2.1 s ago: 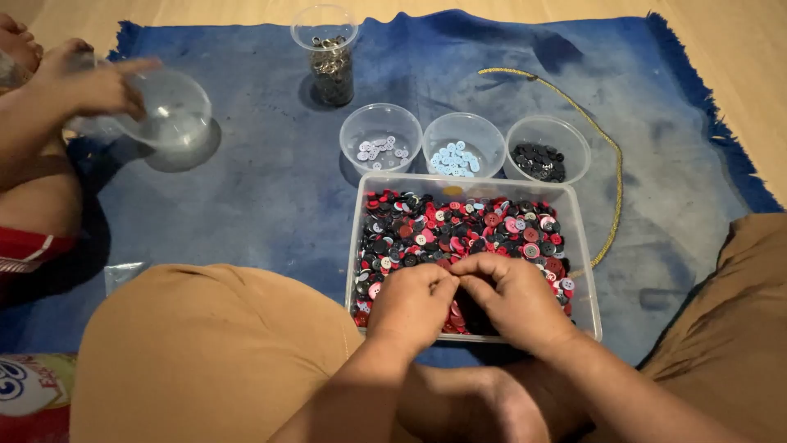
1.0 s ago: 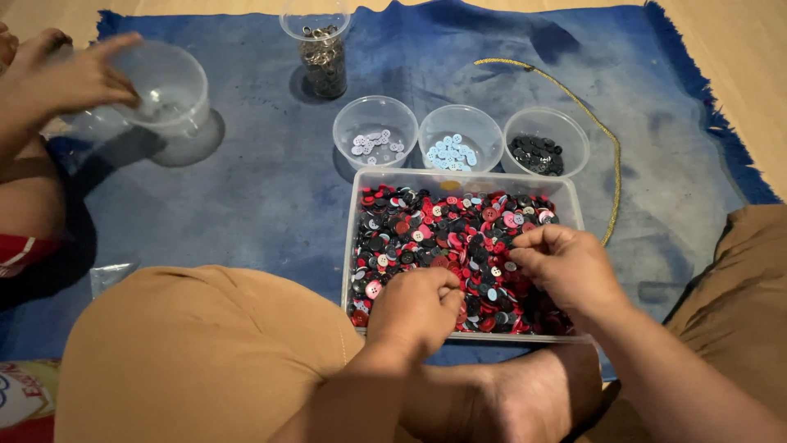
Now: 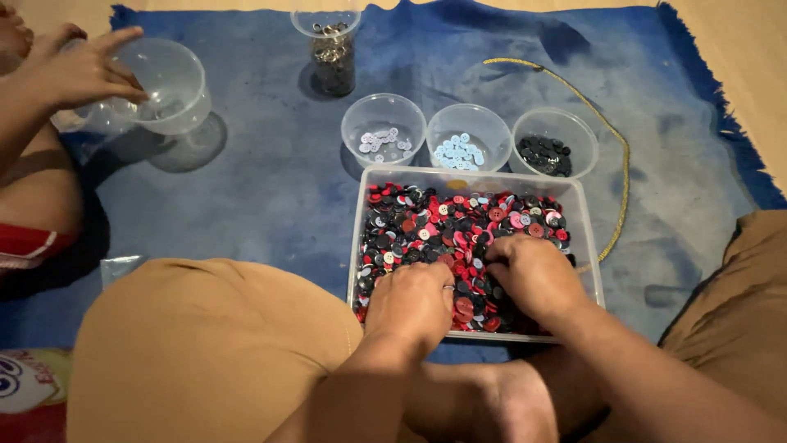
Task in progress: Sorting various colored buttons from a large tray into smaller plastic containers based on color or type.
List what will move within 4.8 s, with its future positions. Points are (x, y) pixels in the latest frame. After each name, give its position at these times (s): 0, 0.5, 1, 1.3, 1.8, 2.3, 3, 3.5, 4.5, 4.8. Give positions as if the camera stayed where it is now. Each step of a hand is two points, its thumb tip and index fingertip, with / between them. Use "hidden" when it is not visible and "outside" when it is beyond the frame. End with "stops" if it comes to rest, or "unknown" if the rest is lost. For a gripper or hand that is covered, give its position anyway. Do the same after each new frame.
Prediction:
small black button: hidden (467, 286) (481, 261) (577, 172) hidden hidden hidden hidden hidden hidden
round black button: hidden hidden hidden hidden hidden hidden hidden (506, 256) (473, 274) (465, 271)
left hand: (444, 293)/(448, 294) (451, 293)/(460, 292) (450, 301)/(459, 271) (457, 308)/(454, 306) (447, 302)/(456, 302) (453, 297)/(456, 294) (451, 291)/(460, 290) (452, 290)/(461, 291) (458, 275)/(462, 289) (461, 276)/(463, 296)
right hand: (494, 272)/(488, 263) (473, 283)/(478, 283) (495, 271)/(484, 263) (586, 150)/(585, 143) (476, 303)/(458, 285) (532, 261)/(527, 252) (498, 279)/(489, 267) (517, 249)/(514, 251) (487, 267)/(482, 262) (469, 279)/(468, 272)

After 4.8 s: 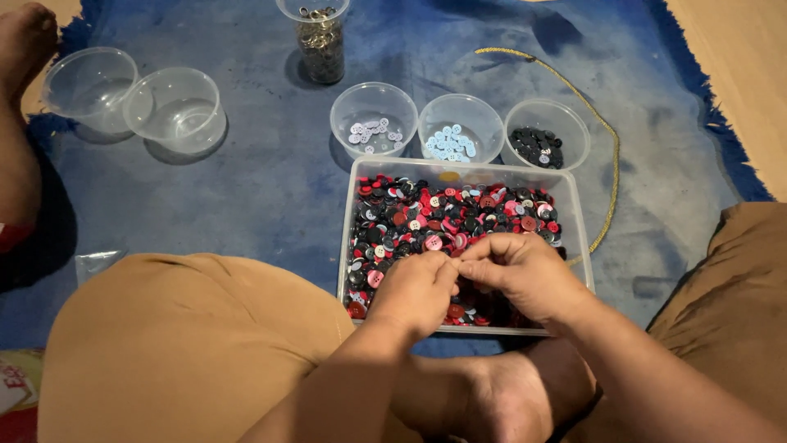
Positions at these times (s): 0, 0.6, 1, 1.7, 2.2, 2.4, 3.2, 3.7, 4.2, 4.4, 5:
round black button: (456, 262) (560, 160) hidden hidden hidden hidden hidden hidden hidden hidden hidden
left hand: (452, 268)/(453, 288) (436, 261)/(436, 262) (437, 269)/(446, 266) (440, 273)/(444, 274) (435, 276)/(437, 276) (438, 276)/(443, 276) (436, 292)/(438, 278) (419, 291)/(426, 287) (412, 283)/(410, 285) (402, 291)/(401, 300) (437, 267)/(441, 265)
right hand: (460, 270)/(458, 264) (566, 169)/(561, 168) (492, 262)/(487, 253) (520, 217)/(516, 220) (555, 153)/(551, 149) (508, 232)/(513, 226) (487, 259)/(474, 247) (495, 226)/(488, 209) (462, 278)/(463, 267) (491, 250)/(491, 245) (459, 259)/(445, 257)

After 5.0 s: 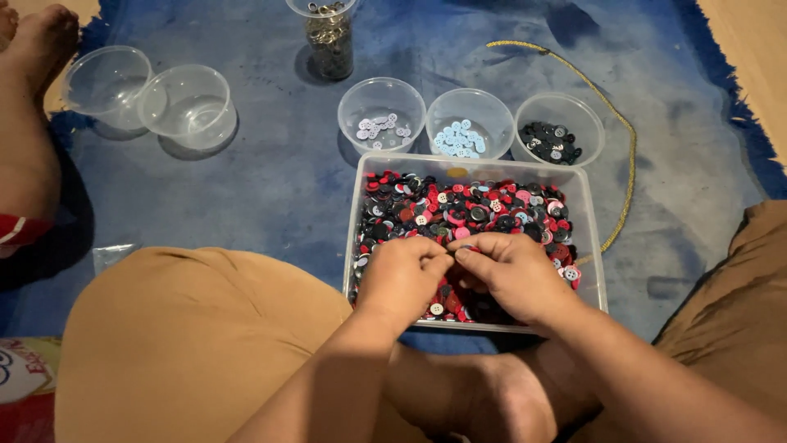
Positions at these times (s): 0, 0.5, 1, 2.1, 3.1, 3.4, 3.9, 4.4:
glossy black button: hidden hidden hidden hidden hidden (537, 217) (579, 128) hidden
left hand: (440, 266)/(444, 264) (449, 278)/(447, 270) (449, 279)/(450, 276) (430, 282)/(429, 278) (439, 285)/(449, 289) (437, 287)/(444, 288) (436, 288)/(442, 291) (436, 289)/(446, 297)
right hand: (462, 257)/(449, 255) (460, 266)/(447, 261) (469, 269)/(456, 261) (538, 197)/(538, 201) (512, 244)/(505, 241) (550, 233)/(543, 221) (597, 131)/(593, 106) (483, 244)/(475, 225)

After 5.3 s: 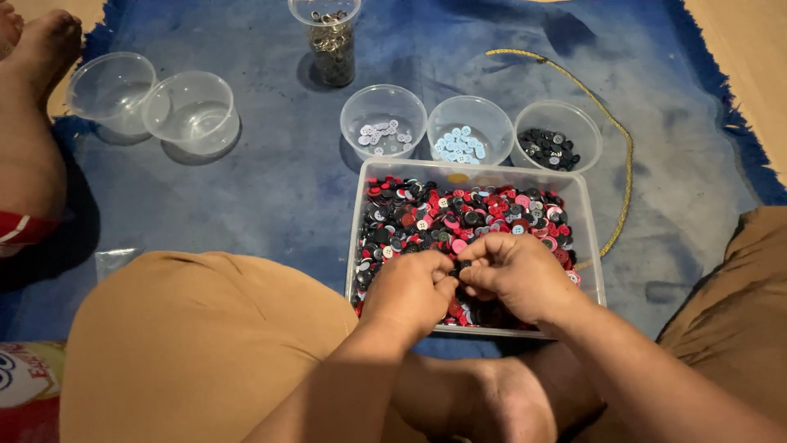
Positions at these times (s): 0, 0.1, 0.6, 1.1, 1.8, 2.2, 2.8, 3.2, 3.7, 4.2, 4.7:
left hand: (449, 288)/(451, 275) (454, 286)/(454, 272) (448, 286)/(449, 285) (452, 287)/(456, 287) (457, 285)/(458, 291) (445, 282)/(449, 290) (442, 286)/(450, 295) (443, 285)/(449, 292) (443, 289)/(452, 295) (445, 302)/(451, 301) (448, 295)/(459, 292)
right hand: (464, 275)/(462, 261) (464, 274)/(463, 260) (514, 239)/(509, 227) (532, 246)/(526, 225) (506, 250)/(496, 243) (564, 158)/(562, 150) (489, 250)/(486, 244) (510, 230)/(500, 225) (500, 257)/(492, 239) (486, 288)/(485, 282) (532, 271)/(506, 253)

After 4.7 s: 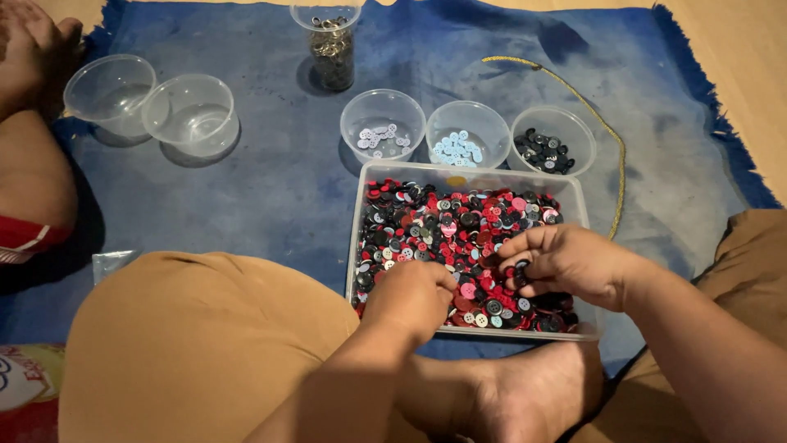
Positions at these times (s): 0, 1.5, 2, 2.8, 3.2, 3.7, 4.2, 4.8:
black button: (521, 266) (467, 264) hidden hidden hidden hidden hidden hidden
left hand: (443, 295)/(454, 293) (452, 290)/(453, 288) (445, 288)/(456, 281) (440, 292)/(446, 298) (448, 302)/(455, 294) (443, 298)/(458, 294) (455, 279)/(459, 277) (461, 289)/(467, 289)
right hand: (526, 271)/(500, 254) (476, 270)/(476, 261) (526, 222)/(523, 221) (471, 275)/(465, 271) (482, 269)/(479, 269) (475, 285)/(475, 280) (471, 282)/(461, 281) (481, 284)/(474, 273)

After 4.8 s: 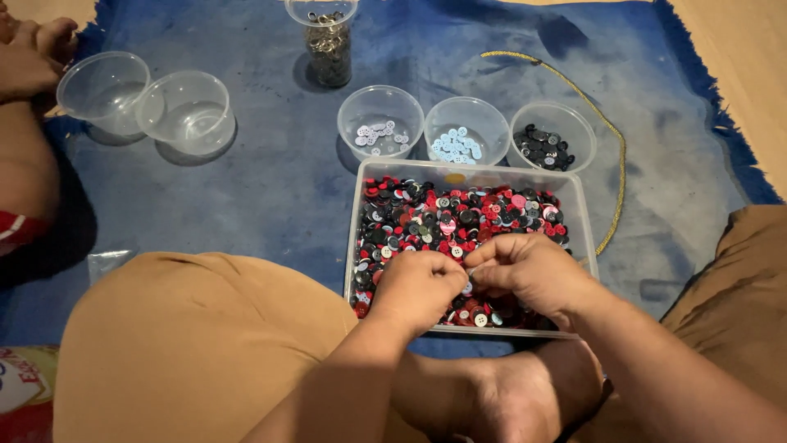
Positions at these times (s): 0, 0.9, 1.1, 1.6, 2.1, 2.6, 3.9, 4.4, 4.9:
pale mint button: hidden hidden hidden (489, 317) (488, 270) (485, 260) hidden hidden hidden
left hand: (458, 283)/(463, 283) (457, 278)/(461, 270) (418, 201)/(430, 210) (421, 190)/(436, 198) (476, 276)/(483, 282) (469, 269)/(478, 276) (452, 284)/(454, 286) (453, 290)/(456, 292) (457, 246)/(466, 257)
right hand: (477, 278)/(470, 267) (468, 271)/(471, 265) (492, 261)/(491, 252) (496, 329)/(500, 316) (497, 279)/(493, 286) (509, 263)/(497, 270) (476, 257)/(479, 251) (481, 253)/(483, 243) (491, 236)/(484, 241)

